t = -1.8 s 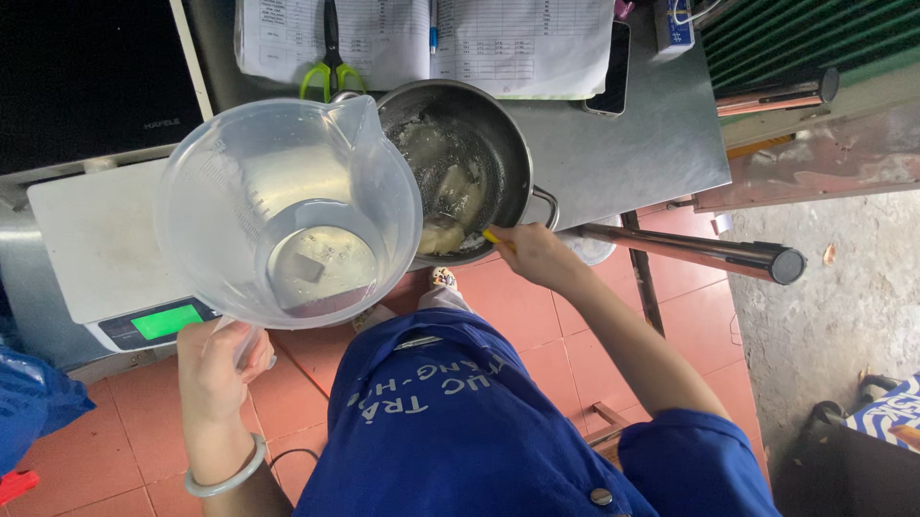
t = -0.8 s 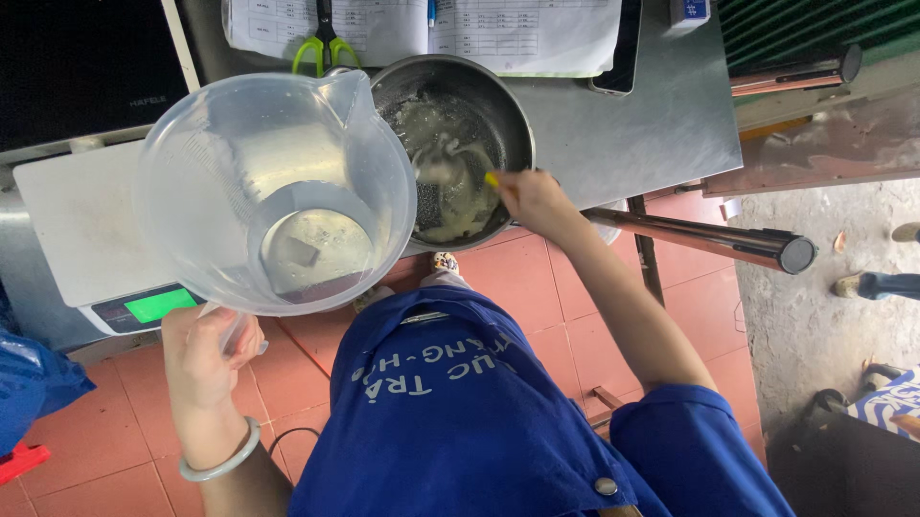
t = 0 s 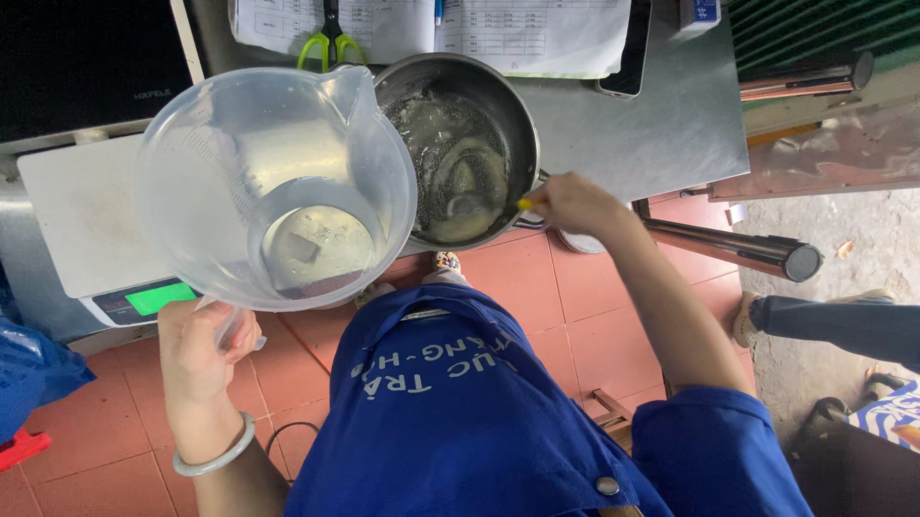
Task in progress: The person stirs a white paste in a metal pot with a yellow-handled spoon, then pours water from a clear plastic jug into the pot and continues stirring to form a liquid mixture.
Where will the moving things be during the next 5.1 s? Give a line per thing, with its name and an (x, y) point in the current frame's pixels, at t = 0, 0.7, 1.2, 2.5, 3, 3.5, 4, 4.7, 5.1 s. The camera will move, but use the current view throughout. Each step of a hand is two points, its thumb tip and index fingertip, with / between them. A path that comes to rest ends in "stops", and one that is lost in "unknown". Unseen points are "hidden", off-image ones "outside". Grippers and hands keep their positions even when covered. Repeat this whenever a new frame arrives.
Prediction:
yellow-handled slotted spoon: (507, 205) (509, 193) (448, 141) (467, 197) (453, 142) (504, 191) (482, 117) (431, 173) (483, 112)
left hand: (221, 301)/(231, 337) (221, 297)/(229, 338) (221, 306)/(235, 336) (223, 300)/(246, 325) (220, 299)/(237, 331) (231, 297)/(243, 337) (229, 303)/(243, 342) (229, 309)/(238, 343) (226, 308)/(238, 335)
right hand: (524, 194)/(524, 192) (522, 192)/(521, 185) (466, 165)/(463, 149) (491, 202)/(476, 184) (475, 156)/(470, 144) (520, 194)/(516, 185) (509, 131)/(507, 110) (419, 203)/(412, 196) (480, 125)/(488, 111)

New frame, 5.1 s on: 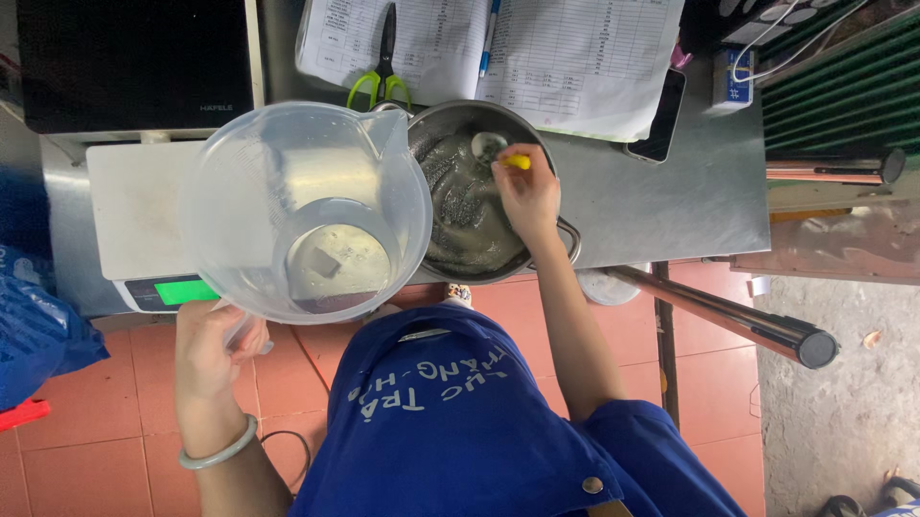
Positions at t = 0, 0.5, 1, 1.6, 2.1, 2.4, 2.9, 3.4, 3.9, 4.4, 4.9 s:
yellow-handled slotted spoon: (505, 155) (497, 231) (481, 211) (516, 183) (506, 193) (488, 189) (509, 194) (480, 153) (494, 205) (462, 183) (471, 172)
right hand: (500, 167)/(509, 155) (502, 221)/(500, 225) (491, 200)/(485, 196) (536, 187)/(526, 177) (514, 182)/(502, 182) (507, 190)/(496, 185) (513, 181)/(503, 179) (501, 149)/(492, 147) (493, 198)/(483, 197) (477, 184)/(466, 178) (493, 172)/(480, 165)

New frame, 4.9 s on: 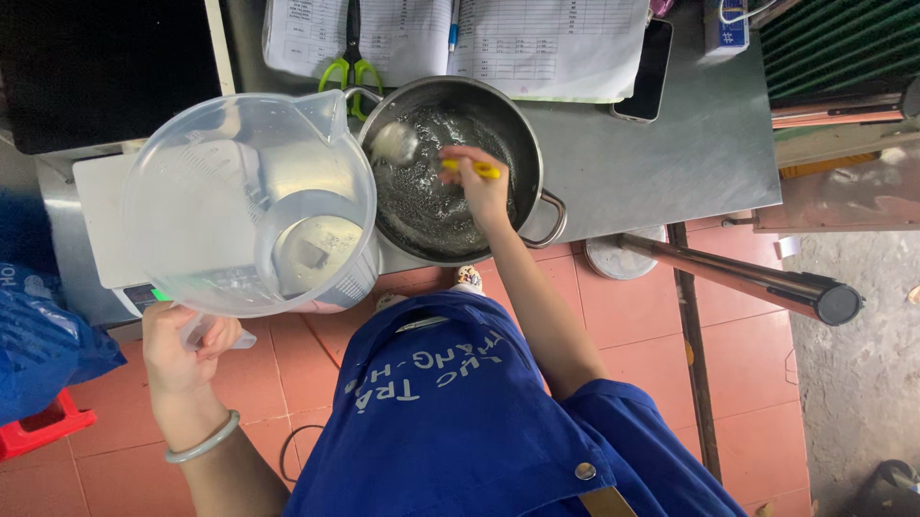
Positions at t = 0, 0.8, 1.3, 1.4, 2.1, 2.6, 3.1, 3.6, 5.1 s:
yellow-handled slotted spoon: (440, 159) (444, 159) (442, 190) (445, 165) (499, 149) (488, 157) (507, 211) (493, 179) (436, 180)
left hand: (187, 304)/(204, 341) (180, 309)/(195, 346) (187, 305)/(199, 343) (183, 308)/(196, 344) (187, 307)/(200, 344) (184, 311)/(197, 345) (184, 308)/(192, 346) (174, 304)/(180, 341) (181, 289)/(186, 328)
right hand: (462, 158)/(448, 152) (462, 160)/(449, 157) (452, 178)/(441, 183) (457, 156)/(445, 158) (505, 150)/(490, 155) (504, 160)/(492, 166) (514, 190)/(502, 198) (506, 172)/(496, 172) (435, 173)/(423, 180)

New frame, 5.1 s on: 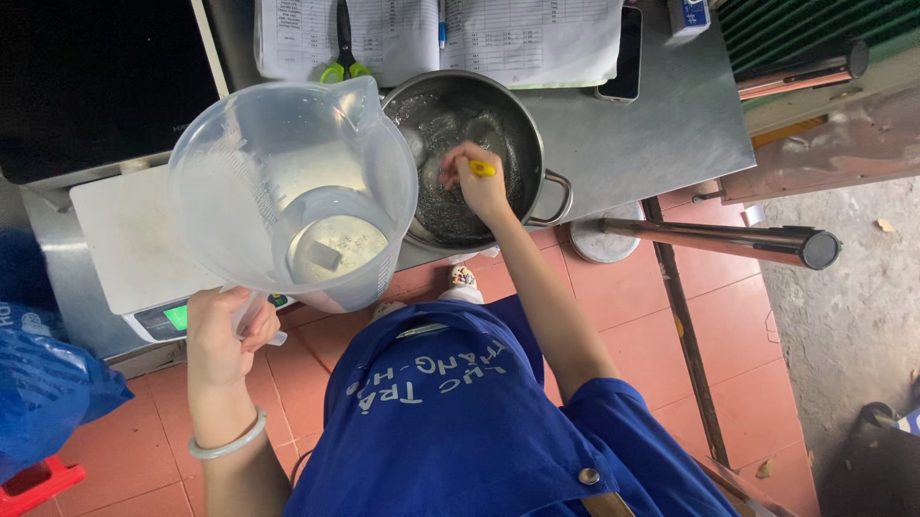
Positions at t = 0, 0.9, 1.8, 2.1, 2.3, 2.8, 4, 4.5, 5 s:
yellow-handled slotted spoon: (460, 164) (451, 155) (471, 163) (476, 142) (447, 139) (498, 119) (503, 196) (445, 141) (451, 163)
right hand: (458, 157)/(448, 165) (461, 154)/(454, 163) (469, 166)/(462, 173) (465, 152)/(458, 158) (460, 131)/(454, 137) (500, 113)/(492, 119) (506, 189)/(502, 201) (452, 149)/(443, 156) (462, 158)/(456, 168)

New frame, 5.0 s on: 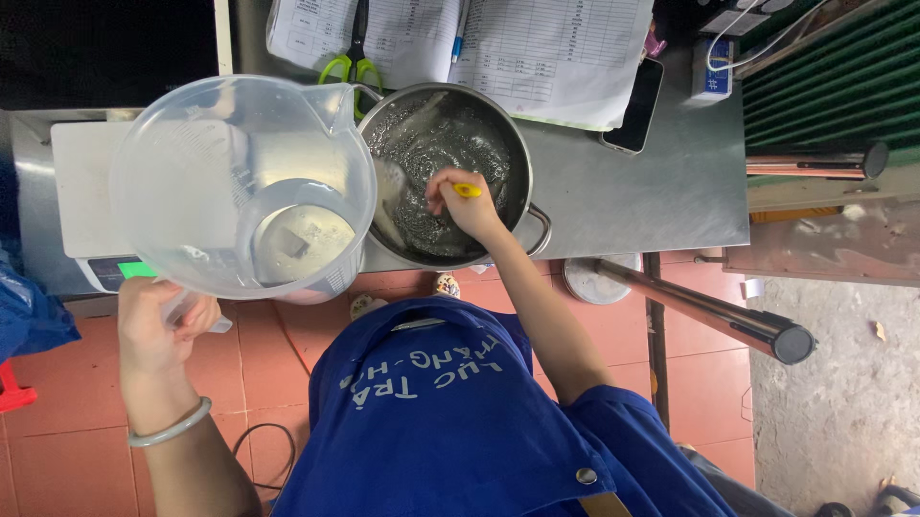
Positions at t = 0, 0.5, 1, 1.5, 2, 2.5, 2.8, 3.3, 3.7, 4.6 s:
clear plastic measuring jug: (249, 192) (265, 192) (353, 254) (369, 271) (365, 259) (367, 251) stops
yellow-handled slotted spoon: (430, 185) (474, 214) (530, 177) (519, 179) (521, 177) (519, 167) (516, 162) (493, 155) (484, 164) (477, 158)
left hand: (172, 283)/(180, 322) (198, 287)/(209, 321) (296, 311)/(289, 354) (336, 300)/(318, 349) (340, 274)/(325, 320) (350, 242)/(335, 289) (356, 236)/(330, 283) (347, 237)/(326, 283) (346, 240)/(326, 290) (354, 239)/(330, 286)
right hand: (442, 182)/(433, 191) (481, 208)/(476, 220) (530, 172)/(536, 170) (531, 177)/(530, 174) (527, 174)/(534, 168) (528, 162)/(530, 157) (523, 157)/(527, 151) (511, 143)/(512, 140) (492, 148)/(493, 147) (486, 144)/(487, 140)

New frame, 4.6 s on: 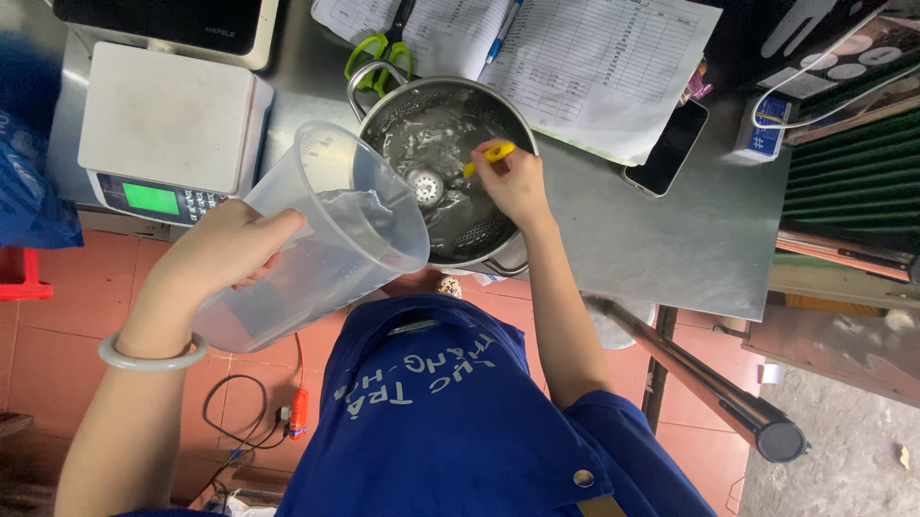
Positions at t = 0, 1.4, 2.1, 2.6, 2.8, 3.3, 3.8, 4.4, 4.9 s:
clear plastic measuring jug: (313, 237) (303, 226) (283, 175) (277, 169) (269, 166) (272, 168) (285, 167) (267, 167) (260, 165)
yellow-handled slotted spoon: (466, 169) (520, 184) (524, 163) (519, 193) (499, 168) (500, 188) (479, 149) (476, 168) (467, 189)
left hand: (300, 223)/(267, 264) (228, 244)/(218, 284) (193, 192)/(179, 245) (181, 184)/(182, 230) (175, 181)/(164, 234) (179, 164)/(170, 218) (197, 148)/(188, 196) (174, 157)/(163, 211) (165, 159)/(158, 209)
right hand: (476, 157)/(480, 153) (527, 171)/(528, 170) (545, 163)/(548, 159) (528, 174)/(532, 171) (526, 168)/(529, 163) (504, 166)/(508, 166) (494, 151)/(498, 143) (480, 145)/(482, 147) (466, 166)/(471, 168)

